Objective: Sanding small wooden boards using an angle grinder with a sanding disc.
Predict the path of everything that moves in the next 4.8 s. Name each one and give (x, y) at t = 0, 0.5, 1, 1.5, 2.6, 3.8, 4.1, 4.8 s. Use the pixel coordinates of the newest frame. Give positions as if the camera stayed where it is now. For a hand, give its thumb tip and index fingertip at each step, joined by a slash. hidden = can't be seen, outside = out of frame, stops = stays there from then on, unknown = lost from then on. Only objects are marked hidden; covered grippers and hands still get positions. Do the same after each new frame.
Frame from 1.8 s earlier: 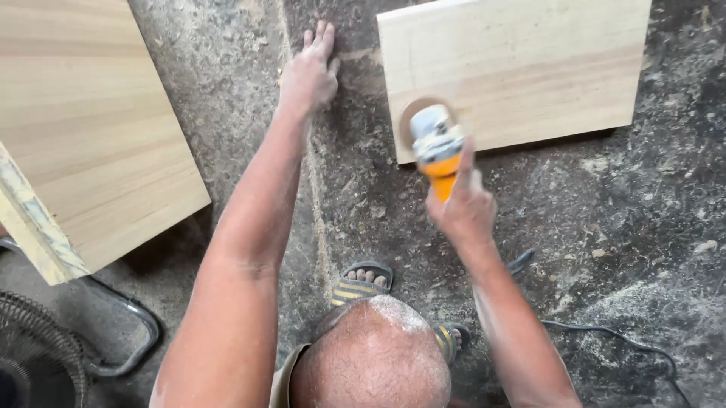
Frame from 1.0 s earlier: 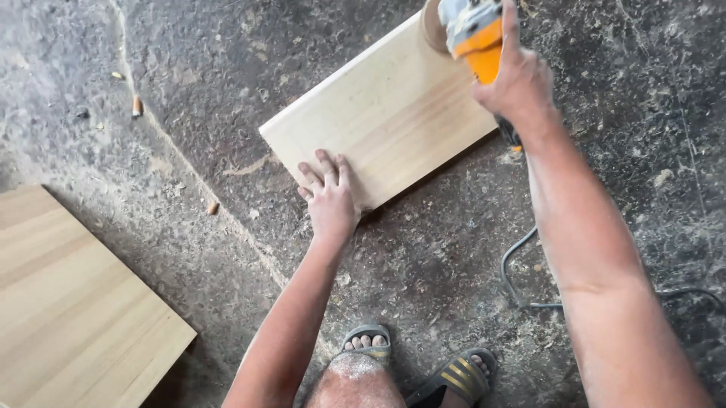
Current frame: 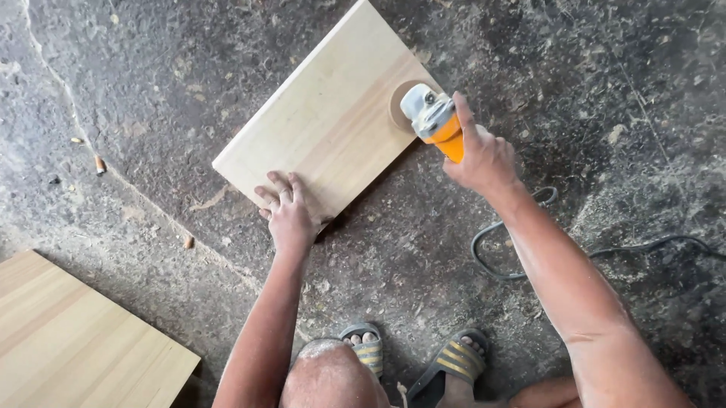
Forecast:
orange angle grinder with sanding disc: (448, 135) (474, 146) (262, 165) (290, 141) (392, 67) (284, 160) (285, 204) (294, 189)
left hand: (322, 223)/(292, 179) (326, 221)/(292, 178) (321, 239)/(268, 221) (309, 237)/(278, 219) (313, 237)/(284, 218) (311, 237)/(282, 221) (313, 238)/(275, 223) (307, 237)/(260, 226)
right hand: (450, 159)/(459, 93) (469, 170)/(487, 107) (291, 192)/(257, 132) (311, 167)/(281, 101) (395, 105)/(401, 19) (303, 181)/(282, 123) (312, 224)/(270, 173) (304, 208)/(290, 153)

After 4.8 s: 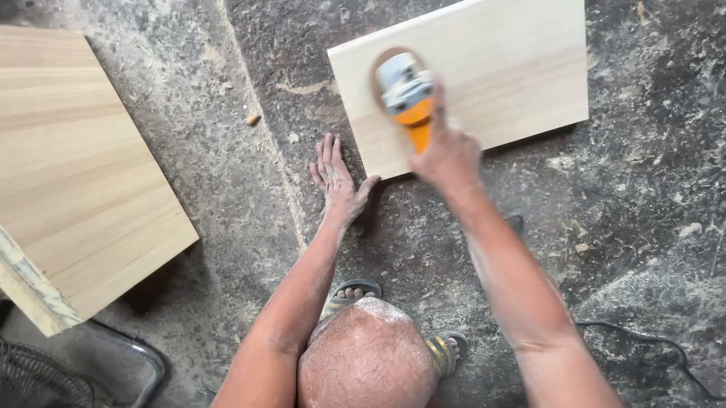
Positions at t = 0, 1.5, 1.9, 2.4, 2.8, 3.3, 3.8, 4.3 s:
orange angle grinder with sanding disc: (416, 119) (406, 152) (403, 163) (420, 149) (408, 150) (459, 174) (466, 201) (465, 196)
left hand: (378, 174)/(336, 140) (383, 178)/(331, 138) (384, 184)/(329, 138) (323, 43)/(323, 39) unknown
right hand: (409, 144)/(442, 80) (410, 177)/(426, 115) (410, 189)/(425, 127) (420, 176)/(441, 119) (413, 172)/(430, 119) (450, 194)/(489, 147) (462, 217)/(495, 170) (460, 211)/(503, 162)

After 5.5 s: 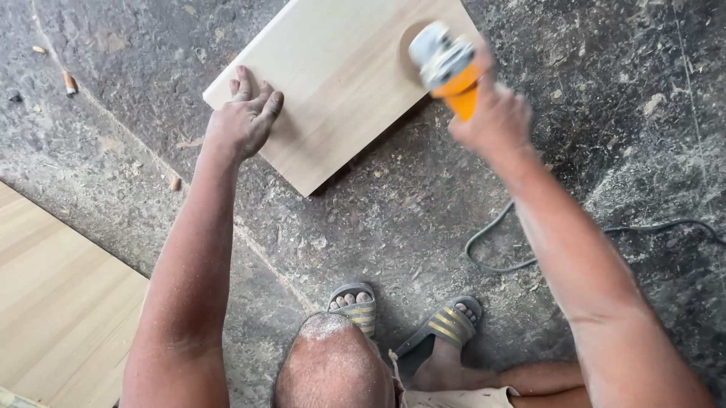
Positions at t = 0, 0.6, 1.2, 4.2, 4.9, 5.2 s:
orange angle grinder with sanding disc: (459, 91) (337, 166) (371, 126) (347, 209) (423, 80) (355, 141)
left hand: (280, 91)/(267, 80) (238, 68)/(242, 80) (243, 77)/(240, 68) unknown
right hand: (455, 120)/(481, 38) (359, 183)/(336, 121) (383, 146)/(381, 75) (359, 216)/(347, 169) (419, 116)/(446, 31) (374, 163)/(351, 96)

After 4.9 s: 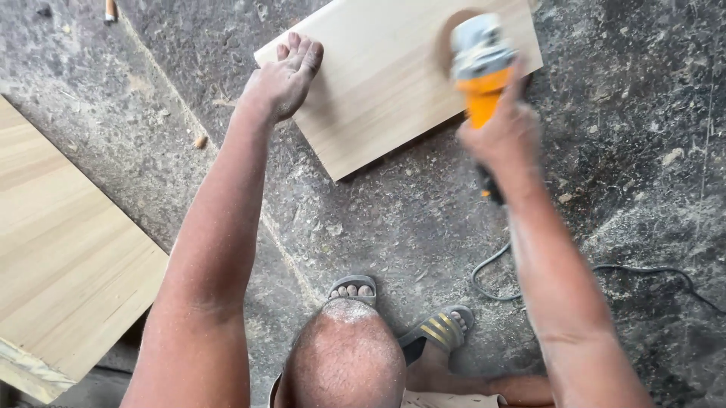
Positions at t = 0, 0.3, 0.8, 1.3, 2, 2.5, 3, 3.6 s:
orange angle grinder with sanding disc: (484, 93) (403, 139) (577, 137) outside (588, 100) (607, 208) (496, 162) (304, 71)
small pale wooden board: (399, 66) (399, 66) (399, 66) (399, 66) (399, 66) (399, 66) (388, 43) outside
left hand: (317, 45)/(305, 36) (316, 42)/(304, 37) (354, 123)/(317, 44) (369, 139)/(350, 52) (376, 142)/(349, 51) (378, 145)/(348, 52) (324, 154)/(341, 135) (359, 135)/(339, 97)
right hand: (470, 127)/(523, 51) (414, 165)/(413, 94) (544, 143)/(646, 88) outside (564, 115)/(646, 44) (580, 214)/(663, 160) (481, 176)/(522, 92) (335, 95)/(263, 24)

